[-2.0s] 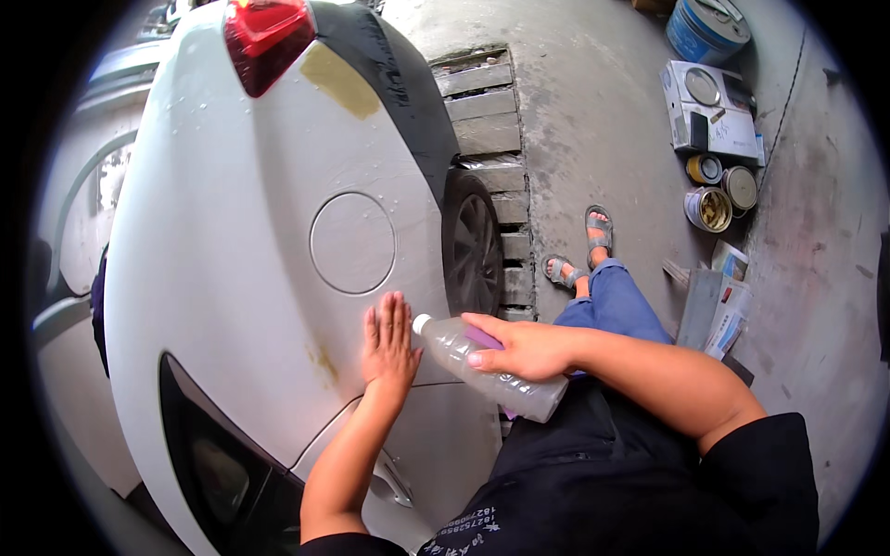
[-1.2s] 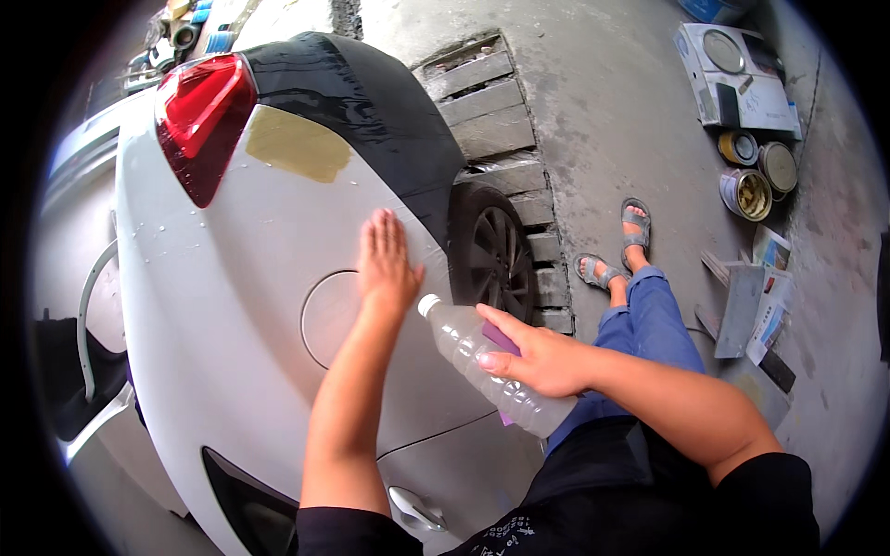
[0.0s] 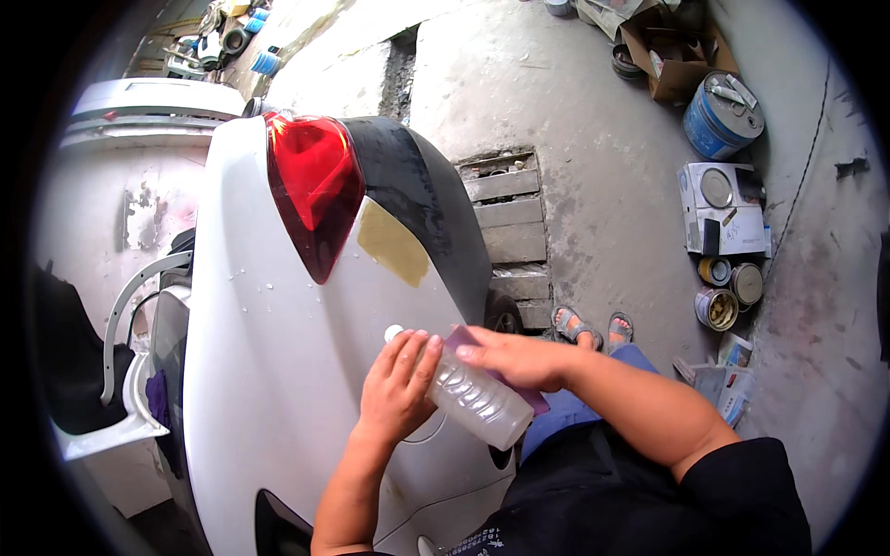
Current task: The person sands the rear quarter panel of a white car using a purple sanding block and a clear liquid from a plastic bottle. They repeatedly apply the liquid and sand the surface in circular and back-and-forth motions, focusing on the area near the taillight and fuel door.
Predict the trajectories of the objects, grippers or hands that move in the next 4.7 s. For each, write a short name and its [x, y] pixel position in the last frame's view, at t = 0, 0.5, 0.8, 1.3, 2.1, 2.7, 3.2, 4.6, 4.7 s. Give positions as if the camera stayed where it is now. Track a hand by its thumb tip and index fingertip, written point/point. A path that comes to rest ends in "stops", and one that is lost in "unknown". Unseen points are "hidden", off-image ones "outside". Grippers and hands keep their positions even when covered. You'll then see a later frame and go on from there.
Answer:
clear plastic bottle with white cap: [464, 391] [238, 322] [228, 322] [232, 308] [262, 279] [265, 282] [260, 298] [241, 313] [243, 310]
purple sandpaper sheet: [501, 375] [457, 284] [409, 242] [376, 266] [365, 244] [361, 259] [361, 266] [383, 295] [391, 303]
left hand: [427, 374]/[437, 341] [292, 341]/[253, 275] [279, 349]/[250, 275] [269, 351]/[246, 270] [275, 361]/[255, 248] [280, 364]/[256, 249] [274, 341]/[248, 259] [255, 320]/[231, 270] [258, 321]/[230, 271]
right hand: [458, 350]/[454, 334] [443, 274]/[448, 247] [409, 270]/[410, 224] [363, 298]/[363, 238] [354, 273]/[360, 219] [354, 282]/[356, 224] [349, 289]/[353, 234] [349, 317]/[363, 254] [365, 339]/[375, 277]

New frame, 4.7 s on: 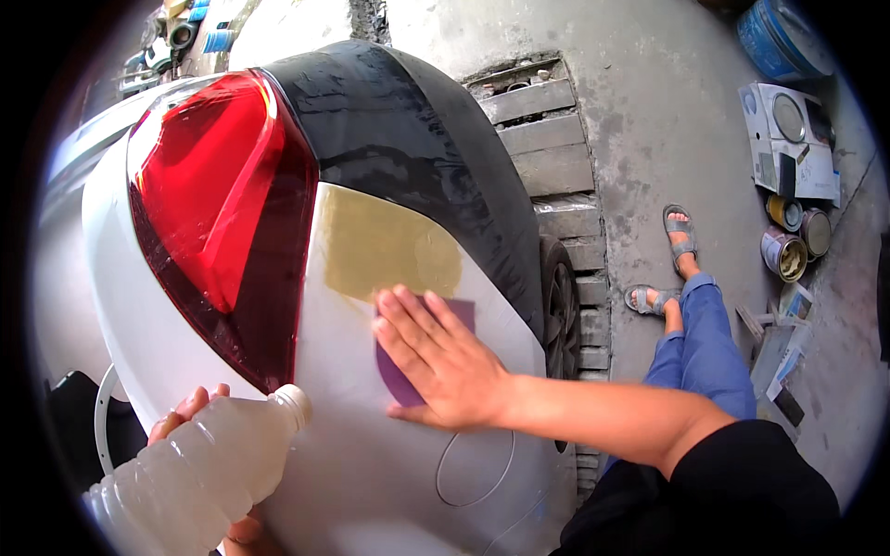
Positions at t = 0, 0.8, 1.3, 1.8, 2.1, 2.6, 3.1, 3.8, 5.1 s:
clear plastic bottle with white cap: [200, 475] [204, 467] [207, 461] [210, 462] [211, 455] [204, 459] [206, 461] [209, 456] [206, 453]
purple sandpaper sheet: [417, 352] [425, 344] [375, 297] [412, 330] [405, 289] [450, 332] [481, 339] [471, 313] [462, 295]
left hand: [225, 511]/[162, 396] [247, 525]/[159, 398] [247, 517]/[158, 388] [253, 525]/[164, 391] [232, 512]/[166, 387] [177, 509]/[152, 400] [216, 527]/[154, 397] [205, 527]/[150, 403] [176, 513]/[141, 408]
right hand: [391, 410]/[381, 319] [394, 404]/[389, 307] [321, 368]/[317, 255] [371, 389]/[372, 287] [352, 347]/[369, 243] [410, 377]/[430, 292] [437, 372]/[460, 299] [449, 333]/[461, 272] [453, 325]/[453, 253]

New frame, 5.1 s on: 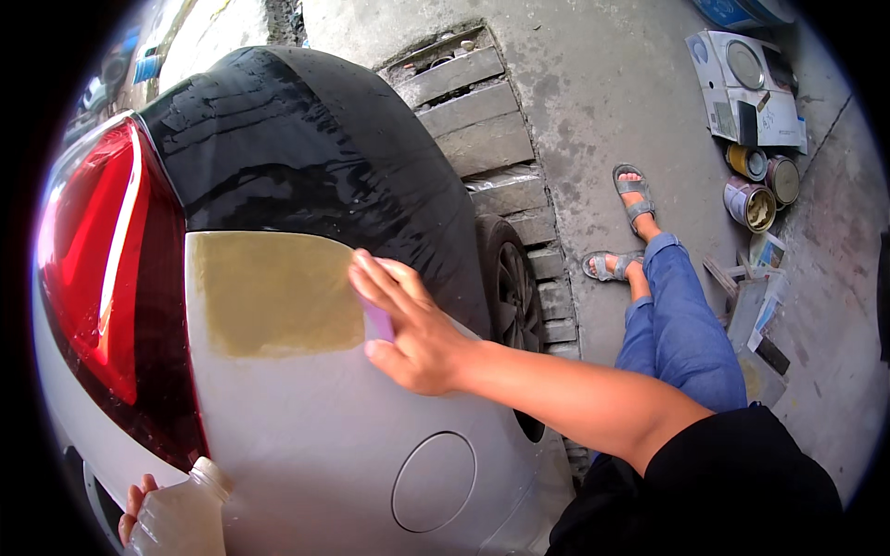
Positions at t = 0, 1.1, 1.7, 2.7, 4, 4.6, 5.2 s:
purple sandpaper sheet: [380, 314] [393, 339] [384, 318] [380, 323] [393, 378] [318, 360] [319, 363]
right hand: [376, 349]/[361, 269] [359, 385]/[361, 304] [344, 368]/[347, 286] [336, 370]/[345, 286] [363, 441]/[347, 354] [304, 433]/[261, 336] [306, 434]/[268, 336]

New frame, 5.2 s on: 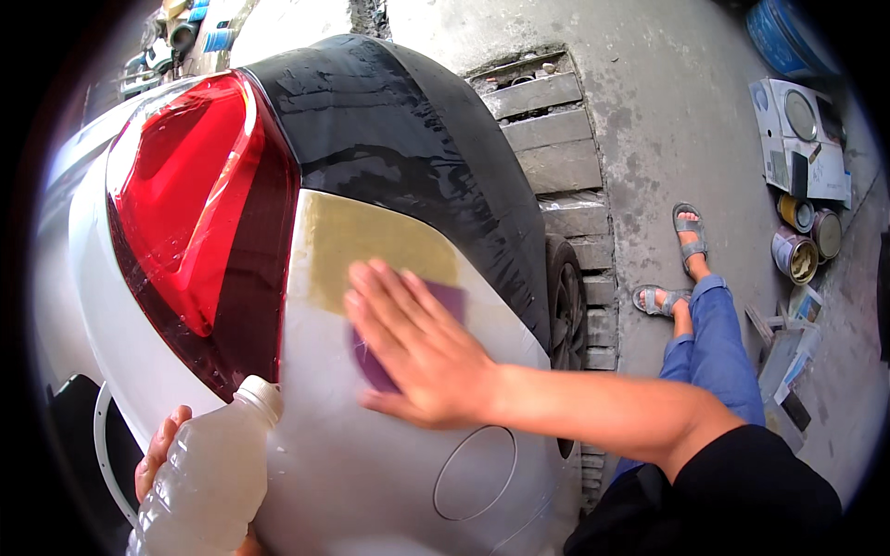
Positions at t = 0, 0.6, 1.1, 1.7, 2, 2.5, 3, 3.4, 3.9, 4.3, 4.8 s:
purple sandpaper sheet: [403, 336] [424, 371] [375, 315] [389, 368] [386, 342] [363, 253] [383, 333] [379, 295] [366, 295] [333, 265] [378, 360]
left hand: [184, 513]/[142, 432] [221, 522]/[150, 429] [165, 522]/[142, 426] [181, 527]/[145, 431] [186, 525]/[145, 425] [186, 525]/[143, 422] [225, 546]/[141, 427] [246, 542]/[147, 421] [238, 516]/[144, 413] [234, 542]/[137, 439] [237, 530]/[134, 432]
right hand: [371, 403]/[362, 302] [392, 438]/[381, 344] [338, 381]/[321, 275] [347, 417]/[330, 320] [350, 386]/[329, 291] [325, 313]/[316, 211] [359, 392]/[330, 302] [366, 348]/[330, 259] [360, 350]/[316, 257] [332, 306]/[310, 210] [364, 425]/[315, 345]

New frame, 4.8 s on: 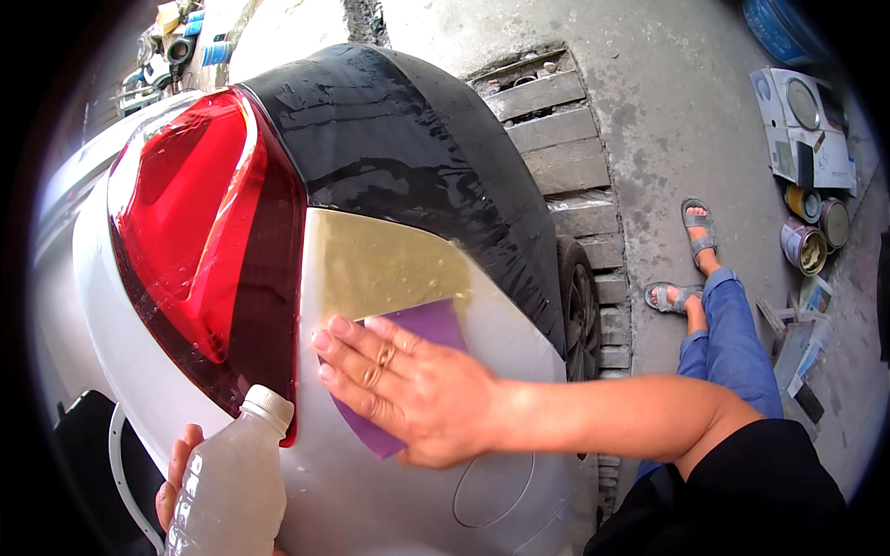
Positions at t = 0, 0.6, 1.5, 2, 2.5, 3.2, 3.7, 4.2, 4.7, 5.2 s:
purple sandpaper sheet: [396, 374] [414, 371] [452, 356] [382, 324] [412, 339] [416, 324] [420, 315] [482, 367] [454, 320] [402, 296]
left hand: [259, 549]/[149, 454] [252, 552]/[154, 449] [203, 547]/[150, 453] unknown
right hand: [384, 439]/[331, 362] [379, 430]/[355, 332] [414, 419]/[409, 320] [339, 401]/[333, 283] [367, 403]/[364, 299] unknown

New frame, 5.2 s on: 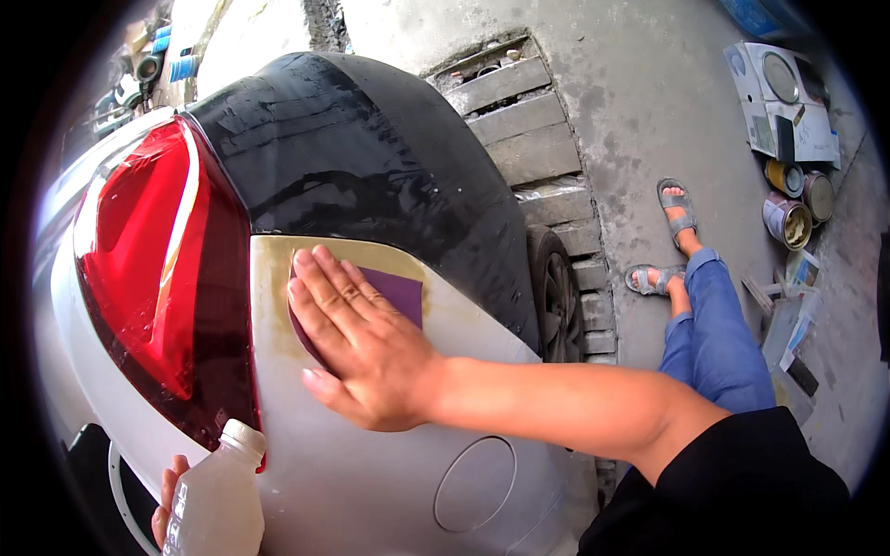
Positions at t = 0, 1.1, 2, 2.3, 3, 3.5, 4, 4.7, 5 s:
purple sandpaper sheet: [355, 314] [344, 276] [349, 275] [370, 281] [429, 301] [423, 316] [408, 300] [446, 302] [433, 300]
left hand: outside/[145, 471] outside/[146, 518] outside/[152, 511] outside/[163, 503] [213, 520]/[167, 486] outside/[152, 499] [195, 511]/[163, 483] [195, 508]/[158, 486] [196, 512]/[155, 492]
right hand: [313, 376]/[299, 279] [356, 344]/[288, 272] [355, 342]/[292, 262] [370, 344]/[316, 266] [419, 350]/[393, 269] [420, 348]/[393, 268] [421, 337]/[374, 261] [464, 335]/[418, 270] [446, 338]/[393, 267]

